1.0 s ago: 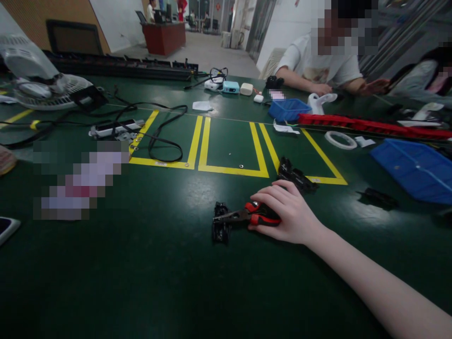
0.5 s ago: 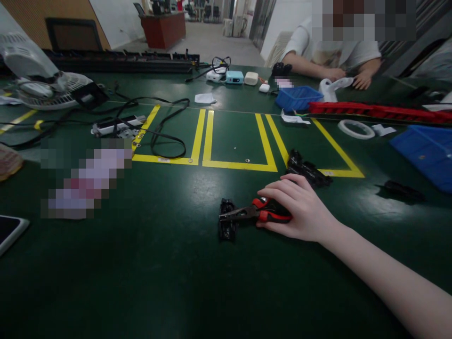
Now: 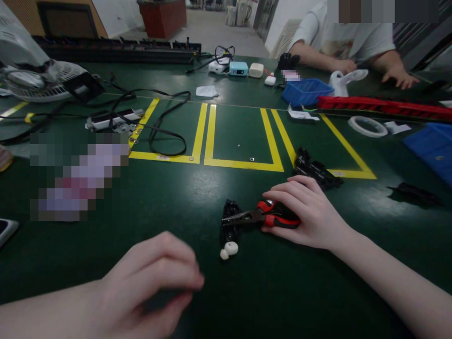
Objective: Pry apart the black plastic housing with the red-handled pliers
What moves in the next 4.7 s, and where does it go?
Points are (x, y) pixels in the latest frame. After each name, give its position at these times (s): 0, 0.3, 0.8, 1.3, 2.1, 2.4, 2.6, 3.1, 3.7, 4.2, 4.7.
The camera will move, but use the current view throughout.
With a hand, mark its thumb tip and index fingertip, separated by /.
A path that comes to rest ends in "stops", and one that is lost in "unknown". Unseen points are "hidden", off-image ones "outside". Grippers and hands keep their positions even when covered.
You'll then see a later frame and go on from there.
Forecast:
red-handled pliers: (263, 216) (263, 216) (264, 210) (267, 208) (267, 208) stops
black plastic housing: (231, 222) (232, 221) (234, 213) (233, 212) (233, 213) (233, 213) (233, 211) stops
left hand: (180, 298)/(197, 276) (222, 232)/(232, 202) (234, 233)/(244, 195) (231, 232)/(241, 198) stops
right hand: (265, 224)/(265, 197) (265, 225)/(265, 199) (265, 221)/(268, 197) (268, 218)/(270, 194) (273, 214)/(274, 192) stops

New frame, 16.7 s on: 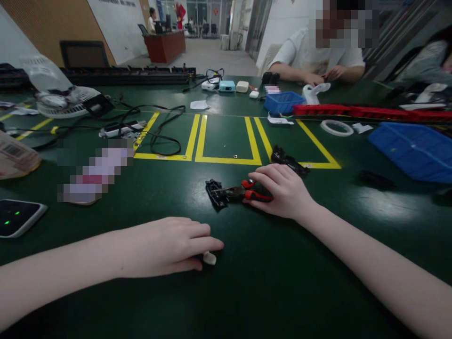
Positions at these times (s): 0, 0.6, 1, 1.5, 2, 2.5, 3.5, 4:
black plastic housing: (216, 194) (216, 194) (216, 194) (215, 192) (215, 192) (213, 193) (210, 188) (209, 187)
left hand: (196, 260)/(222, 249) (202, 248)/(207, 240) (213, 209)/(213, 171) (217, 206)/(221, 174) (216, 206)/(221, 175) (215, 205)/(222, 178) (211, 197)/(210, 176) (209, 194)/(209, 179)

